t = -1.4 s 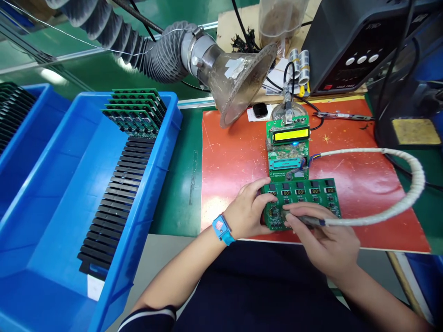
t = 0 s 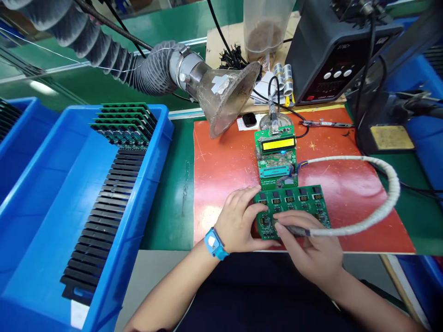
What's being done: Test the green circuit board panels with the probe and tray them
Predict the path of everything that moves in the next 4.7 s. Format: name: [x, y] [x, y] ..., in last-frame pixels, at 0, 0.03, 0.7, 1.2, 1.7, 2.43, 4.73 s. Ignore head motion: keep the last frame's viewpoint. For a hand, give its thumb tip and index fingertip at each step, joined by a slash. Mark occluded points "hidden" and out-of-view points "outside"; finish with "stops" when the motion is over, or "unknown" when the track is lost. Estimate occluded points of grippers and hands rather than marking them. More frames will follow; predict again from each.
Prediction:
test probe with white wrapped cable: [296, 231] [296, 231] [297, 230] [299, 228] [326, 224] [364, 216] [345, 213]
green circuit board panel: [292, 210] [292, 210] [291, 211] [293, 209] [292, 213] [217, 178] [217, 178]
left hand: [278, 242]/[267, 208] [278, 241]/[267, 209] [279, 243]/[268, 208] [279, 243]/[269, 209] [282, 252]/[267, 210] [248, 231]/[242, 195] [266, 241]/[259, 210]

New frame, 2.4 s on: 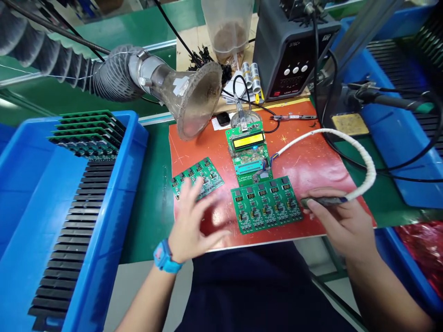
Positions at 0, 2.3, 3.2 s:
test probe with white wrapped cable: [325, 201] [313, 200] [314, 197]
left hand: [227, 229]/[216, 195] [245, 237]/[237, 208] [245, 238]/[239, 208]
right hand: [309, 202]/[308, 195] [301, 201]/[298, 197] [299, 200]/[298, 194]

